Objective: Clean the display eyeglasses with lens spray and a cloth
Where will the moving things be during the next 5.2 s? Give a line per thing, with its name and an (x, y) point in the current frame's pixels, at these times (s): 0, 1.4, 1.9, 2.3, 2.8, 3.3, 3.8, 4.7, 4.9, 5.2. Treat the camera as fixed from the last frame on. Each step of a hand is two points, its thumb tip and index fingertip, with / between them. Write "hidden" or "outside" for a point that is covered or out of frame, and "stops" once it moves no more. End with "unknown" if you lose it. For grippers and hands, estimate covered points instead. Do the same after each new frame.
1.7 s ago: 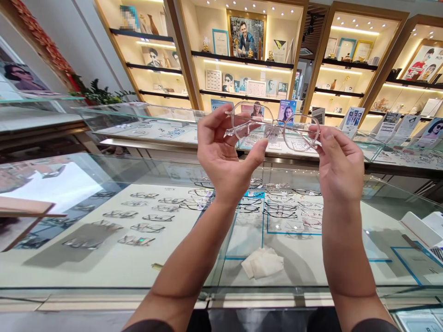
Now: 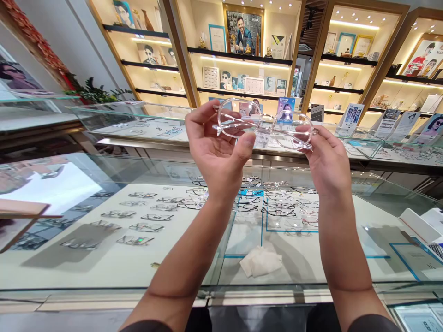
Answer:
clear-framed eyeglasses: (266, 126) (293, 160) (304, 189) (306, 193) hidden hidden hidden hidden hidden hidden
black thin-framed eyeglasses: hidden hidden hidden hidden (300, 189) (302, 188) (295, 173) (264, 192) (267, 194) (269, 193)
left hand: (253, 138)/(219, 105) (247, 125)/(245, 134) (241, 177)/(238, 180) (243, 181)/(239, 184) (244, 183)/(241, 186) (245, 183)/(242, 187) (257, 188)/(255, 195) (269, 193)/(262, 196) stops
right hand: (308, 126)/(291, 122) (305, 157)/(299, 159) (306, 182)/(303, 185) (309, 188)/(306, 191) (311, 192)/(308, 195) (309, 188)/(303, 195) (299, 180)/(293, 173) (269, 193)/(267, 197) (268, 195)/(270, 200) (274, 195)/(276, 198)

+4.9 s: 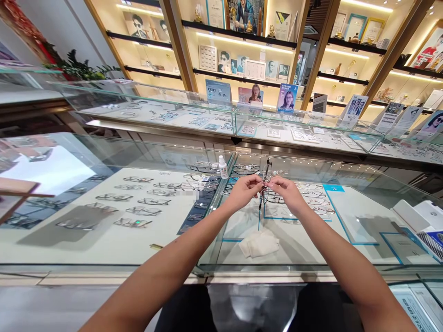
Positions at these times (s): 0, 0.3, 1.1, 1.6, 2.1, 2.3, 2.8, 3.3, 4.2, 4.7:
black thin-framed eyeglasses: (266, 183) (268, 182) (266, 182) (271, 180) (277, 178) (276, 176) (283, 172) (295, 167) (287, 170) (275, 182)
small white spray bottle: (223, 168) (223, 168) (223, 168) (223, 168) (223, 168) (223, 168) (223, 168) (223, 168) (227, 160) (247, 180)
left hand: (269, 183)/(262, 187) (266, 182)/(263, 187) (251, 171)/(252, 176) (256, 177)/(256, 171) (266, 190)/(263, 190) (265, 187)/(265, 182) (266, 187)/(265, 188) (234, 163)/(227, 151) (232, 162)/(229, 154) (237, 156)/(248, 183)
right hand: (267, 183)/(269, 188) (273, 183)/(274, 187) (275, 184)/(280, 187) (278, 177)/(282, 180) (284, 172)/(286, 176) (285, 172)/(286, 175) (287, 171)/(290, 176) (295, 167)/(296, 168) (285, 177)/(284, 176) (269, 185)/(270, 188)

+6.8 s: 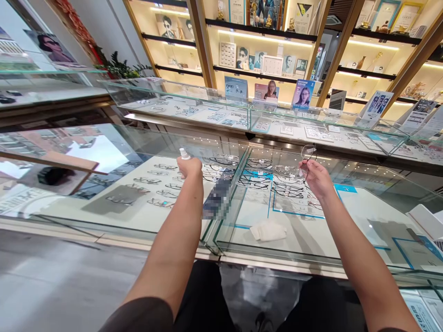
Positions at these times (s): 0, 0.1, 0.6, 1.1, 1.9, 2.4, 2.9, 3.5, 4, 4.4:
black thin-framed eyeglasses: (306, 162) (306, 161) (311, 160) (309, 161) (304, 163) (295, 169) (292, 173) stops
cream cleaning cloth: (268, 231) (268, 231) (268, 231) (276, 234) (267, 174) (280, 181) (280, 183) (281, 189) stops
left hand: (200, 152)/(191, 153) (196, 153)/(188, 156) (203, 141)/(188, 133) (270, 249)/(269, 231) (271, 167)/(271, 169) (280, 172)/(284, 175) (286, 177)/(288, 185) (288, 192)/(290, 187) (288, 179)/(281, 183) (288, 181)/(282, 191)
right hand: (307, 162)/(305, 163) (307, 162)/(305, 162) (311, 159)/(310, 161) (310, 160)/(309, 162) (303, 164)/(304, 168) (292, 169)/(293, 173) (289, 173)/(289, 177) stops

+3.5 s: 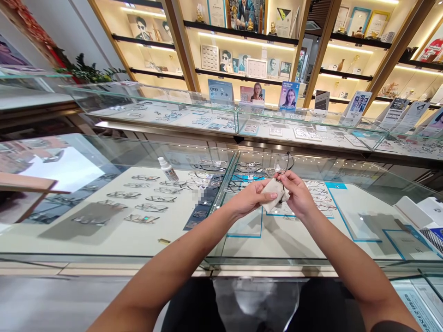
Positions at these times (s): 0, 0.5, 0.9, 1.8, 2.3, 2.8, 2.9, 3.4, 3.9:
black thin-framed eyeglasses: (283, 175) (283, 176) (283, 176) (281, 177) (280, 176) (278, 177) (279, 177) (276, 175) (274, 183)
cream cleaning cloth: (273, 193) (272, 192) (272, 192) (272, 193) (274, 191) (270, 191) (274, 193) (268, 187) (263, 177)
left hand: (279, 195)/(281, 189) (279, 182)/(273, 186) (279, 184)/(274, 194) (279, 186)/(280, 194) (285, 194)/(280, 192) (277, 181)/(271, 193) (278, 183)/(274, 195) (279, 181)/(274, 190) (255, 162)/(267, 170)

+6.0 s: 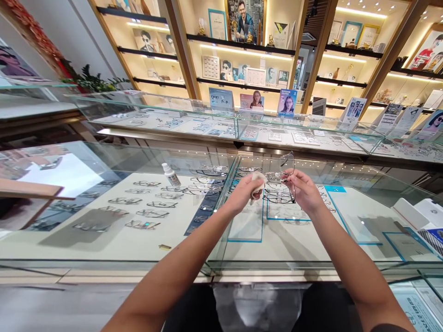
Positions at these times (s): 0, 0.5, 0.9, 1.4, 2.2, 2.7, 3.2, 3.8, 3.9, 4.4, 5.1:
black thin-framed eyeglasses: (288, 175) (289, 172) (279, 180) (275, 186) (274, 132) (295, 118) (294, 115) (290, 113) stops
cream cleaning cloth: (257, 185) (274, 223) stops
left hand: (268, 177)/(263, 184) (286, 230)/(277, 228) (273, 188)/(269, 179) (277, 199)/(271, 171) (269, 142)/(242, 113) (281, 129)/(257, 95) (279, 129)/(260, 93) (281, 130)/(255, 93) stops
right hand: (289, 176)/(290, 181) (292, 173)/(292, 178) (287, 181)/(289, 187) (282, 192)/(285, 197) (293, 155)/(300, 129) (320, 134)/(330, 110) (319, 130)/(331, 104) (317, 129)/(324, 105) stops

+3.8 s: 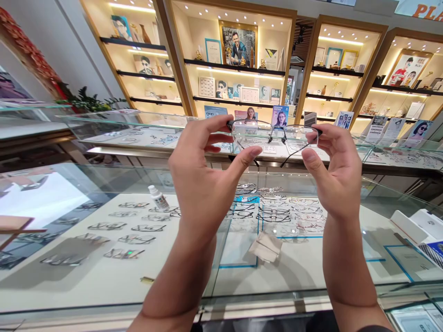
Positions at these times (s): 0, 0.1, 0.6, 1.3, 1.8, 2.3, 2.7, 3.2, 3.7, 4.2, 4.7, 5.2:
black thin-framed eyeglasses: (276, 136) (275, 136) (275, 135) (276, 135) (278, 135) (277, 131) (280, 130) (283, 130) (273, 131) (278, 124) (275, 125) (272, 127)
left hand: (266, 154)/(240, 118) (267, 153)/(239, 119) (269, 155)/(241, 120) (269, 153)/(241, 119) (264, 150)/(243, 121) (273, 153)/(241, 117) (264, 148)/(241, 118) (263, 146)/(244, 117) (267, 150)/(233, 116) (264, 149)/(237, 109) (267, 148)/(238, 109) (269, 148)/(231, 111)
right hand: (303, 150)/(309, 127) (303, 149)/(308, 128) (305, 149)/(309, 127) (303, 149)/(311, 126) (303, 151)/(314, 124) (307, 147)/(314, 118) (306, 148)/(322, 119) (307, 150)/(327, 117) (302, 142)/(308, 118) (302, 144)/(318, 113) (295, 146)/(316, 118) (296, 144)/(308, 118)

